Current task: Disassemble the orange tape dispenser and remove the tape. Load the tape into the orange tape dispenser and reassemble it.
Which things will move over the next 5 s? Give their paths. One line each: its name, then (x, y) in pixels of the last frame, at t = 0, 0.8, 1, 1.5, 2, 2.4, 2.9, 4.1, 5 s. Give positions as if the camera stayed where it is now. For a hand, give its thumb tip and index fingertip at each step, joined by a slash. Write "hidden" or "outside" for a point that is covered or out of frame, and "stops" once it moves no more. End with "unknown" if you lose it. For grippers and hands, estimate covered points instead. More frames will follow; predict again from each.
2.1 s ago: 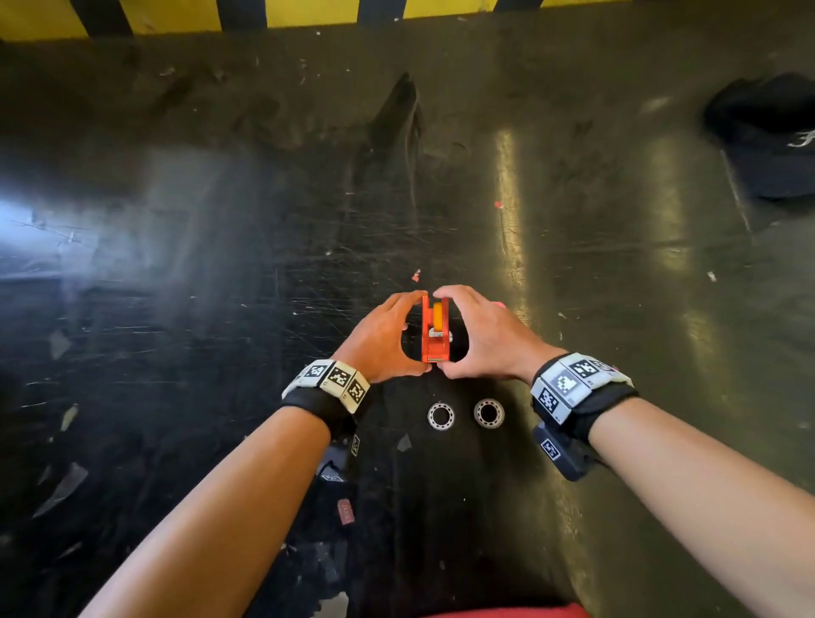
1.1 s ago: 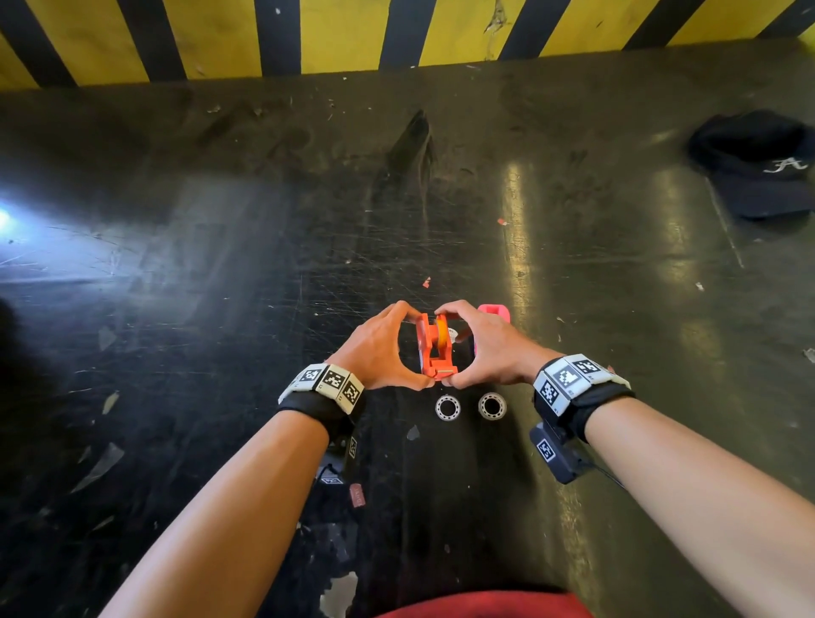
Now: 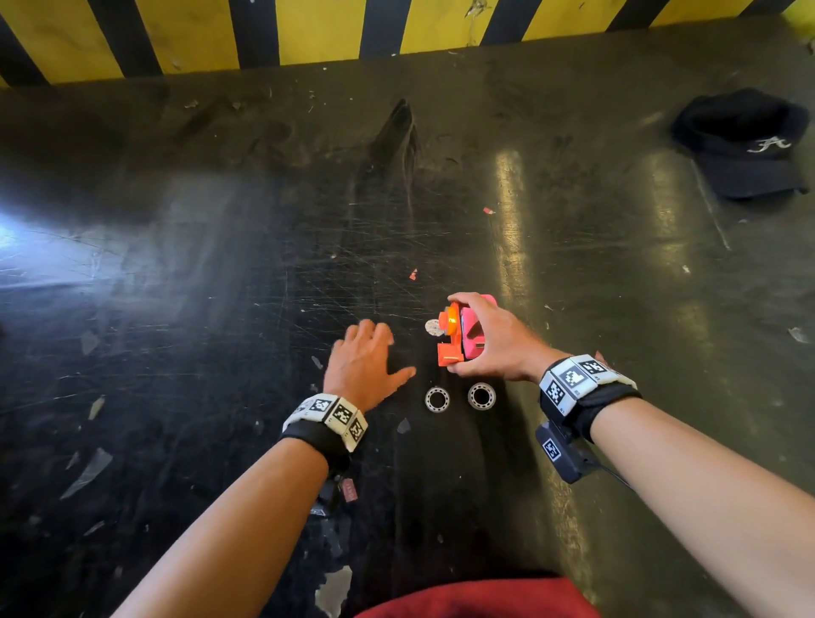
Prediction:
orange tape dispenser body: (451, 339) (462, 351) (453, 350) (448, 345) (452, 346) (456, 348) (466, 346) (460, 360) (445, 357)
yellow tape roll: (452, 319) (458, 333) (449, 331) (451, 325) (451, 326) (454, 330) (431, 361) (442, 430) (442, 430)
clear tape roll: (437, 400) (436, 333) (438, 333) (438, 326) (417, 378) (423, 398) (423, 398) (441, 340) (442, 338)
left hand: (415, 370)/(390, 340) (433, 348)/(434, 323) (436, 348)/(438, 319) (433, 339)/(435, 309) (423, 388)/(416, 369) (433, 326)/(429, 312) (444, 375)/(441, 352) (437, 358)/(436, 328) (439, 355)/(424, 326)
right hand: (449, 371)/(450, 300) (463, 384)/(458, 314) (454, 384)/(450, 312) (448, 377)/(449, 300) (450, 379)/(453, 313) (452, 382)/(454, 315) (466, 381)/(467, 312) (460, 399)/(458, 325) (443, 392)/(446, 324)

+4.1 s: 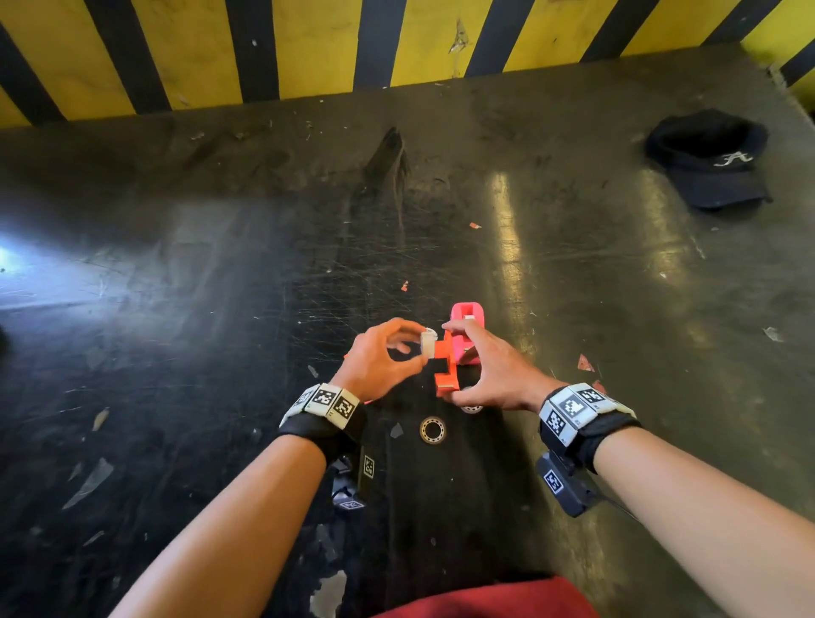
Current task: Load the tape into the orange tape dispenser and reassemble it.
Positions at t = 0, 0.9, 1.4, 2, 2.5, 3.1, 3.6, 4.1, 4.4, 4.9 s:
orange tape dispenser body: (447, 362) (432, 359) (439, 347) (444, 351) (439, 346) (436, 334) (438, 340) (439, 344) (441, 346) (438, 355)
orange dispenser side panel: (370, 394) (370, 394) (368, 378) (418, 345) (425, 346) (420, 336) (425, 343) (426, 346) (429, 347) (426, 357)
clear tape roll: (428, 343) (428, 340) (436, 327) (440, 331) (438, 328) (432, 318) (437, 326) (438, 329) (440, 329) (436, 339)
left hand: (425, 361)/(424, 332) (426, 357)/(412, 330) (380, 407)/(363, 343) (419, 379)/(417, 313) (428, 384)/(426, 310) (418, 372)/(422, 295) (435, 311)/(437, 301) (432, 308)/(429, 303) (431, 316)/(431, 302) (431, 321)/(430, 316)
right hand: (447, 399)/(444, 330) (431, 393)/(432, 328) (437, 376)/(440, 317) (442, 383)/(443, 320) (442, 382)/(443, 319) (434, 373)/(437, 305) (440, 385)/(446, 307) (439, 387)/(445, 307) (440, 388)/(446, 312) (439, 397)/(441, 322)

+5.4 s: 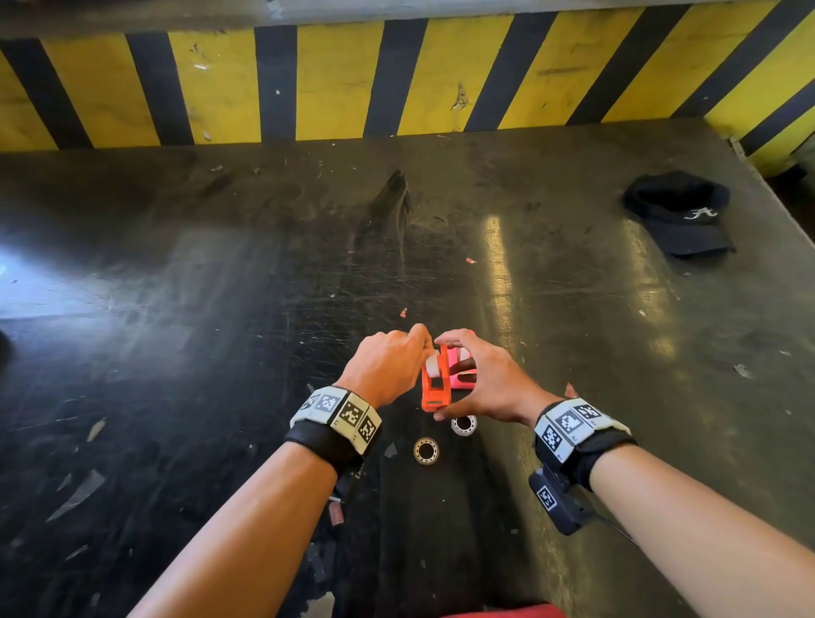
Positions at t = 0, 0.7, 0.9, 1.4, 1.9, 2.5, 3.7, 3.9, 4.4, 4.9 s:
clear tape roll: (433, 366) (433, 360) (431, 365) (431, 372) (432, 372) (430, 374) (433, 368) (436, 366) (443, 369) (452, 375)
left hand: (432, 343)/(424, 338) (423, 365)/(421, 357) (429, 378)/(423, 352) (433, 392)/(431, 362) (428, 393)/(428, 364) (433, 392)/(429, 368) (432, 404)/(431, 397) (434, 408)/(432, 399) (434, 411)/(441, 400) (428, 420)/(448, 414)

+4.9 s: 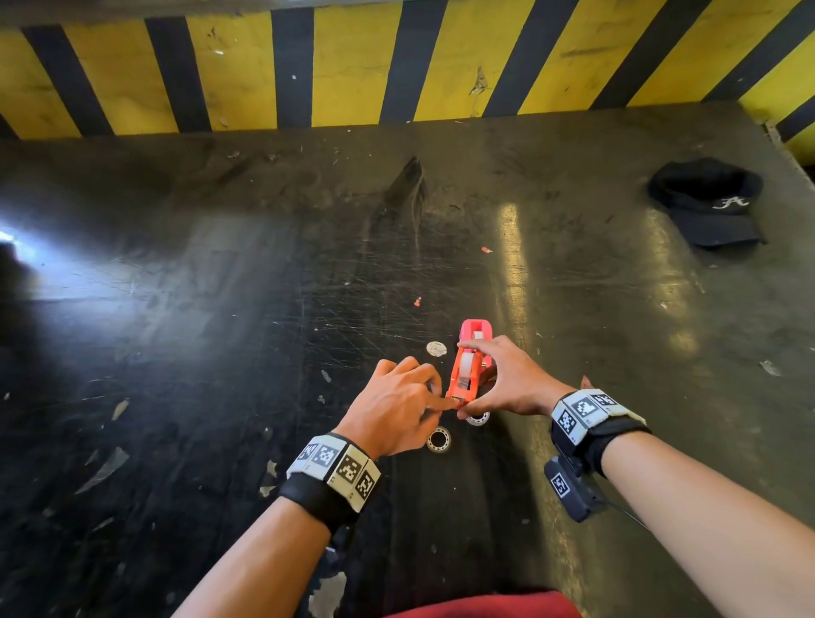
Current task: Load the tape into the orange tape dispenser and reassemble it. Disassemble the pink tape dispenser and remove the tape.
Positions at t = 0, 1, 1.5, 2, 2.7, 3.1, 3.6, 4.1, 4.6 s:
orange tape dispenser body: (465, 373) (447, 365) (436, 346) stops
orange dispenser side panel: (455, 372) (436, 364) (428, 348) stops
clear tape roll: (466, 364) (445, 354) (436, 341) stops
clear tape roll: (478, 336) (477, 340) (477, 341) (480, 341) (463, 337) (441, 333) (451, 336) (446, 385) (480, 449)
small clear tape spindle: hidden hidden hidden hidden (461, 337) (440, 334) (456, 337) (472, 363) (500, 393)
left hand: (441, 409)/(461, 403) (444, 397)/(439, 325) (433, 376)/(433, 319) (444, 365)/(440, 304) (464, 353)/(463, 324) (441, 349)/(443, 320) (453, 352)/(454, 323) (448, 400)/(449, 369) (493, 449)/(473, 419)
right hand: (458, 413)/(461, 341) (461, 403)/(447, 317) (481, 389)/(475, 315) (479, 384)/(480, 314) (472, 399)/(470, 324) (490, 380)/(489, 314) (462, 330)/(450, 339) (470, 367)/(467, 365) (504, 409)/(496, 389)

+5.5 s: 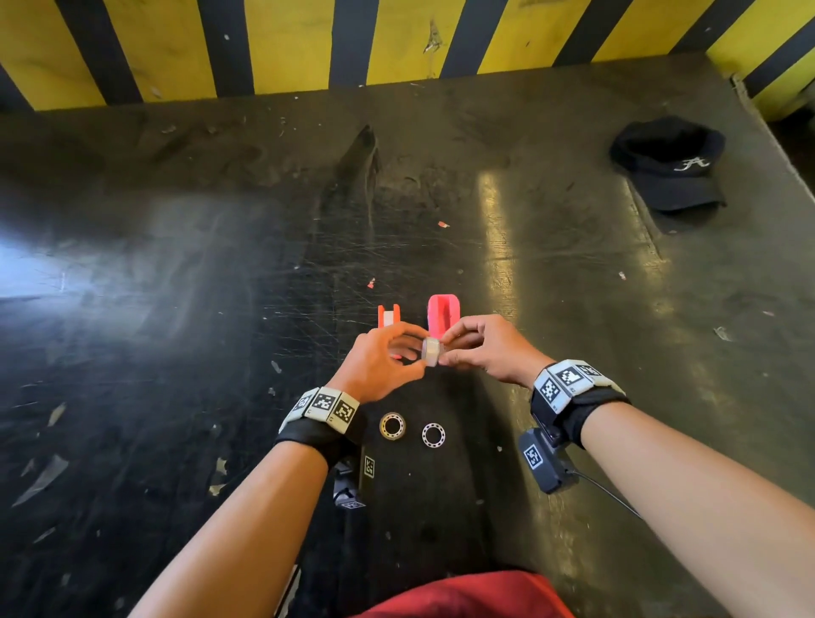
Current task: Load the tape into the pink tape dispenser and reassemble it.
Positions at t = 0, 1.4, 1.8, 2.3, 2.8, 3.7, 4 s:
clear tape roll: (430, 350) (410, 322) (422, 316) (421, 322) (423, 325) stops
pink tape dispenser: (443, 320) (444, 326) (425, 329) (420, 334) stops
small clear tape spindle: (437, 350) (408, 321) hidden hidden hidden hidden hidden
left hand: (425, 368)/(428, 337) (407, 331)/(407, 307) (419, 326)/(419, 299) (419, 334)/(417, 297) (416, 322)/(407, 301) (411, 318)/(410, 302) (415, 319)/(415, 312)
right hand: (444, 364)/(442, 346) (444, 367)/(444, 291) (426, 365)/(426, 293) (422, 370)/(425, 299) (421, 376)/(424, 306) (421, 376)/(423, 312) (421, 380)/(420, 313)

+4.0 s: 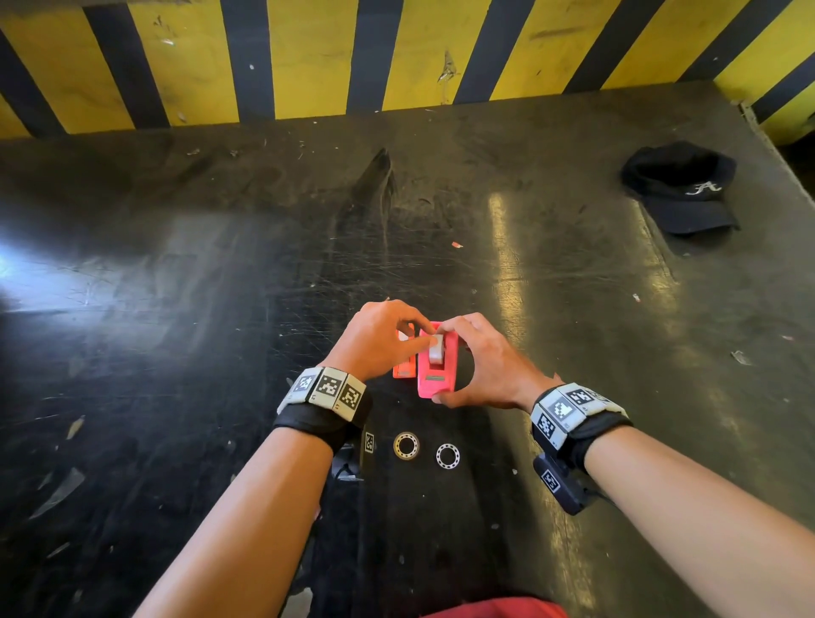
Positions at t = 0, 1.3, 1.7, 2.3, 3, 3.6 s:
clear tape roll: (436, 349) (442, 348) (439, 345) (452, 341) (445, 345) (444, 346)
pink tape dispenser: (437, 361) (445, 363) (444, 358) (451, 351) (444, 352) (443, 353)
left hand: (432, 339)/(431, 332) (441, 358)/(437, 354) (435, 370)/(431, 370) (384, 375)/(404, 368) (407, 458)/(412, 416) (404, 459)/(401, 431)
right hand: (437, 400)/(436, 333) (439, 399)/(442, 337) (436, 395)/(441, 337) (449, 389)/(452, 329) (447, 389)/(445, 331) (444, 467)/(436, 443)

